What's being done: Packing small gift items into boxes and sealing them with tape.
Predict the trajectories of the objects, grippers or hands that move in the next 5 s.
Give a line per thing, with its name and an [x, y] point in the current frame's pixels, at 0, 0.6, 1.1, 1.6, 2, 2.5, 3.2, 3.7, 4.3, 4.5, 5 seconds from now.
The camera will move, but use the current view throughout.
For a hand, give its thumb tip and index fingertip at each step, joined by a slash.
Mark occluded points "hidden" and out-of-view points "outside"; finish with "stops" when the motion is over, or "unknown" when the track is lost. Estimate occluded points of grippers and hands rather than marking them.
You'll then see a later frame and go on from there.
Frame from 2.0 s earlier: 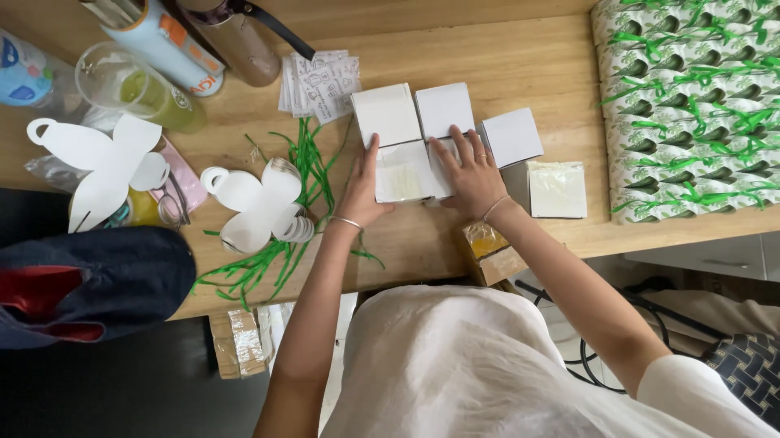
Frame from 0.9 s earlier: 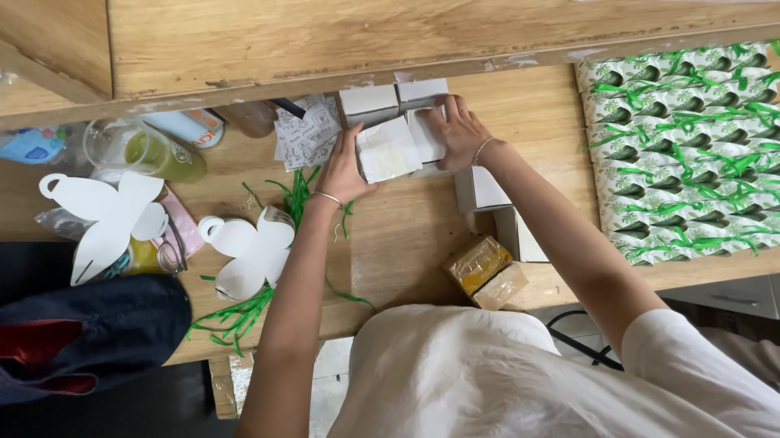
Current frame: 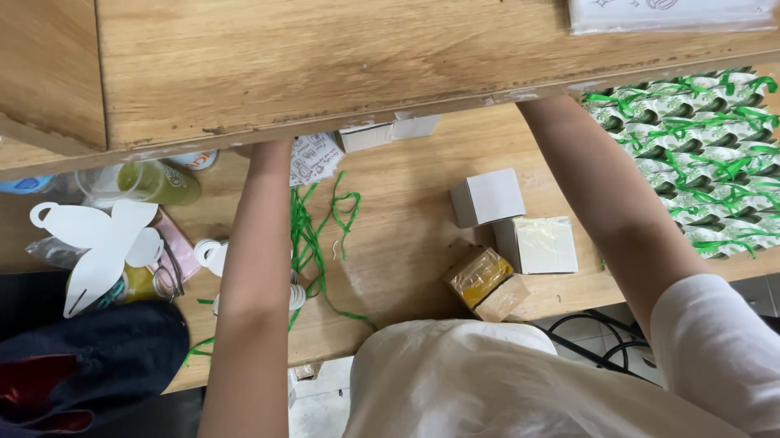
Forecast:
small white box with tape on top: [367, 138] [363, 106] [352, 105] [362, 103] [353, 108] stops
small white box: [418, 128] [403, 103] [418, 97] stops
small white box: [489, 198] [489, 198] [489, 198] [489, 198] [479, 190] [457, 102] [458, 118] stops
small white box with tape on top: [537, 245] [537, 245] [537, 245] [537, 245] [537, 245] [537, 245] [532, 244] [493, 87] [476, 88] stops
small brown box with yellow tape: [487, 285] [487, 285] [487, 285] [487, 285] [487, 285] [494, 286] [489, 281] [495, 281] [500, 276] [509, 232] [564, 124]
left hand: [345, 116]/[328, 75] [345, 101]/[342, 83] [359, 87]/[340, 69] [379, 124]/[357, 75] [392, 128]/[372, 83] [534, 335]/[499, 263] [508, 333]/[501, 259] [502, 332]/[502, 260] [505, 319]/[506, 250] [507, 279]/[511, 210] [544, 227]/[546, 165]
right hand: [441, 87]/[440, 45] [413, 95]/[413, 60] [512, 172]/[519, 143] [501, 213]/[500, 169] [501, 212]/[476, 158] [476, 123]/[474, 73] [562, 297]/[530, 221] [531, 112]/[532, 68] [498, 121]/[515, 72] [542, 267]/[507, 184] [580, 161]/[590, 90]

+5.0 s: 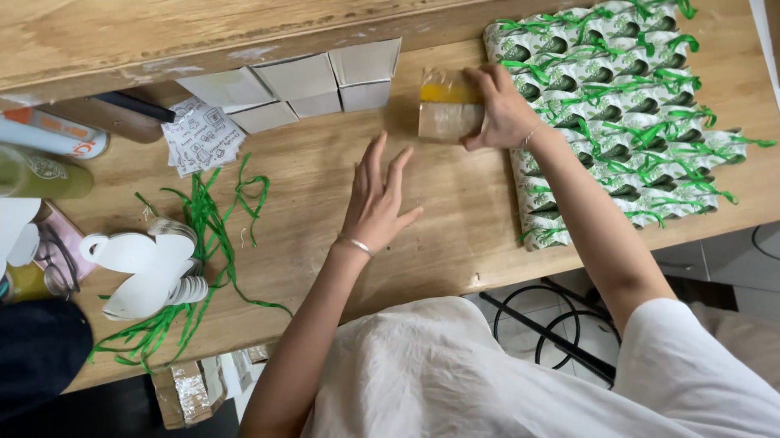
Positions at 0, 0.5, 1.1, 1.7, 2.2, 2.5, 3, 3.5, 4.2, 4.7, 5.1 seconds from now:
small brown box with yellow tape: [450, 105] [428, 79] [449, 109] stops
brown cardboard carton with flaps: [186, 393] [186, 393] [186, 393] [186, 393] [186, 393] outside outside outside [336, 317] [443, 254] [441, 237]
left hand: [419, 217]/[407, 153] [337, 323]/[326, 307] [324, 383]/[313, 376] outside outside outside outside outside outside [419, 323]/[411, 285] [419, 272]/[396, 232]
right hand: [464, 145]/[467, 69] [442, 97]/[431, 45] [401, 187]/[398, 150] outside outside/[251, 437] outside/[251, 424] outside outside [423, 374]/[397, 313] [500, 278]/[508, 227] [497, 235]/[511, 192]

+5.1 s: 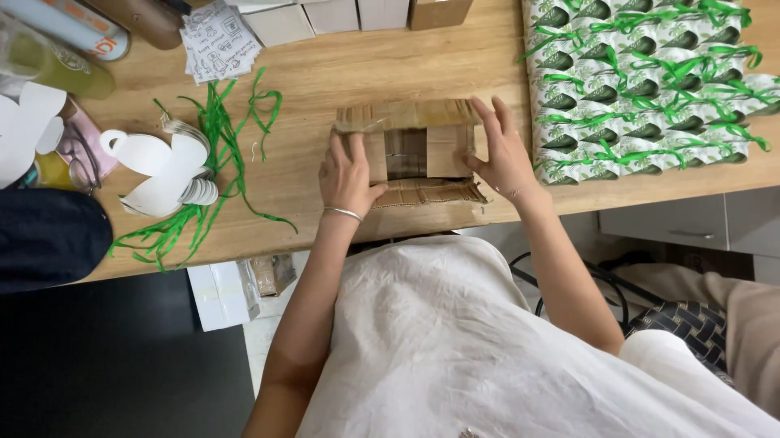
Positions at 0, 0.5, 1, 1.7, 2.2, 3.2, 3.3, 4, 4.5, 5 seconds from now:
brown cardboard carton with flaps: [414, 158] [401, 131] [388, 129] [387, 134] [386, 140] [454, 118] [458, 119] [442, 133] [436, 121] [436, 123]
leaf-print gift box with green ribbon: [557, 168] [557, 168] [557, 168] [557, 168] [557, 168] [557, 168] [553, 173] [464, 123] [392, 154] [394, 136]
left hand: [385, 189]/[361, 139] [384, 167]/[346, 112] [322, 147]/[307, 138] [366, 173]/[340, 98] [355, 213]/[351, 113] [436, 194]/[407, 101] [446, 197]/[413, 103] [424, 174]/[374, 127] [405, 180]/[370, 125] [435, 169]/[430, 142]
right hand: [468, 150]/[483, 98] [447, 45]/[454, 58] [450, 47]/[454, 38] [439, 123]/[444, 61] [455, 119]/[454, 102] [567, 173]/[567, 159] [570, 176]/[569, 167] [483, 111]/[495, 107] [393, 146]/[403, 132] [611, 151]/[614, 132]

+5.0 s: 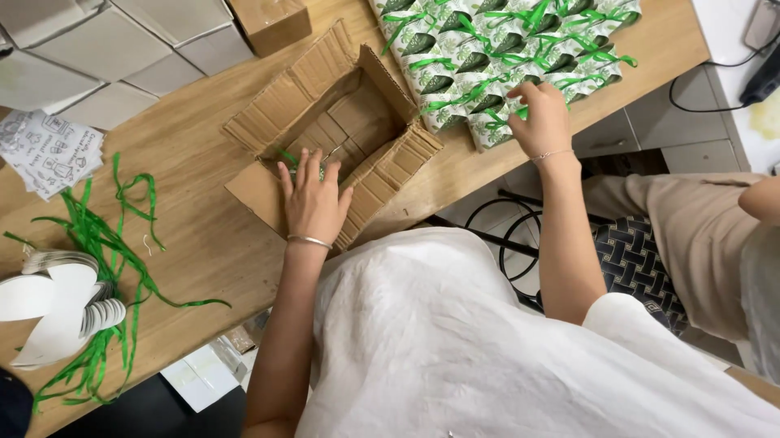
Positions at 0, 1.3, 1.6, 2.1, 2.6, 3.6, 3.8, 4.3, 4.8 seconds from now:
brown cardboard carton with flaps: [338, 136] [336, 136] [340, 132] [351, 133] [352, 136] [334, 139] [334, 140] [326, 157] [333, 149]
leaf-print gift box with green ribbon: [300, 165] [301, 165] [305, 167] [313, 169] [313, 173] [309, 179] [309, 179] [309, 179] hidden
leaf-print gift box with green ribbon: [494, 127] [338, 150] [351, 155] [350, 150] [352, 147] [343, 143] [348, 145] stops
leaf-print gift box with green ribbon: [534, 103] [534, 103] [534, 103] [526, 106] [512, 84] [360, 105] [363, 107] [375, 118] hidden
left hand: [351, 187]/[336, 161] [355, 173]/[335, 150] [353, 176]/[336, 142] [358, 167]/[349, 139] [361, 164]/[365, 141] [358, 164]/[358, 143] [356, 170]/[354, 139] [284, 169]/[207, 171] [331, 164]/[305, 143]
right hand: [511, 110]/[507, 92] [344, 144]/[349, 127] [358, 143]/[357, 131] [549, 108]/[541, 93] [541, 80]/[549, 75] [364, 117]/[360, 103] [365, 117]/[367, 98] [407, 103]/[405, 85] [438, 188]/[393, 151]

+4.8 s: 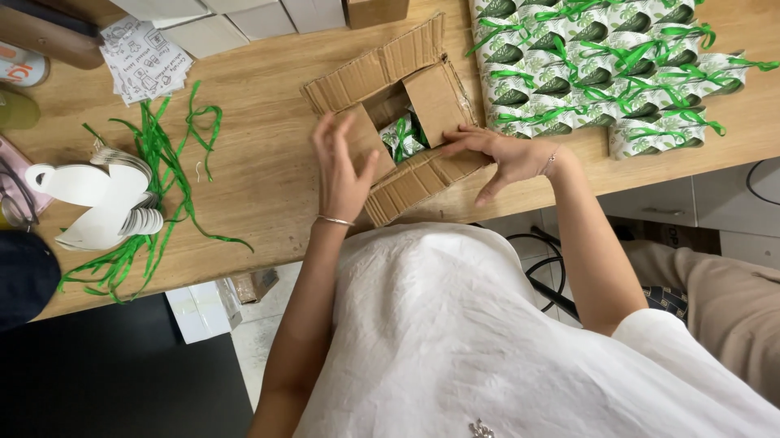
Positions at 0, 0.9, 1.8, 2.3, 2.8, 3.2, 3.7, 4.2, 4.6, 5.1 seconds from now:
brown cardboard carton with flaps: [397, 124] [385, 132] [330, 189] [283, 258] [250, 262] [149, 334] stops
yellow tape roll: hidden hidden [34, 267] [34, 267] [34, 267] [34, 267] hidden hidden hidden outside
small teal-handled scissors: hidden hidden hidden [4, 308] hidden hidden hidden hidden hidden outside
white petal-shaped box blank: hidden hidden outside outside outside outside outside outside outside [17, 154]
left hand: [378, 148]/[360, 123] [388, 193]/[369, 145] [312, 171]/[306, 127] [337, 196]/[306, 132] [331, 254]/[324, 235] [226, 316]/[217, 306] [78, 225]/[75, 226] [87, 233]/[24, 229] [78, 229]/[8, 219] outside
right hand: [474, 199]/[440, 152] [433, 115]/[430, 79] [393, 106]/[383, 71] [388, 118]/[386, 75] [375, 119]/[378, 71] [374, 126]/[365, 92] [317, 212]/[305, 203] [296, 237]/[284, 237] [274, 263]/[261, 265] [268, 263]/[257, 258]

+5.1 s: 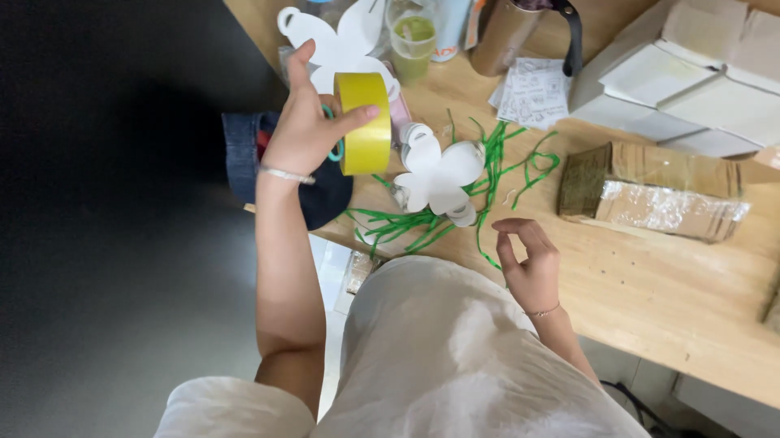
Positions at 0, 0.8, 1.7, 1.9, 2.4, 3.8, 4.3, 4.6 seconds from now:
yellow tape roll: [363, 123] [752, 248] outside outside outside outside outside outside
small teal-handled scissors: [333, 134] [575, 210] hidden hidden hidden hidden [772, 268] [772, 268]
left hand: [374, 113]/[314, 44] [580, 218]/[589, 187] outside outside outside outside outside outside
right hand: [505, 237]/[501, 228] outside/[766, 237] outside outside outside outside outside outside

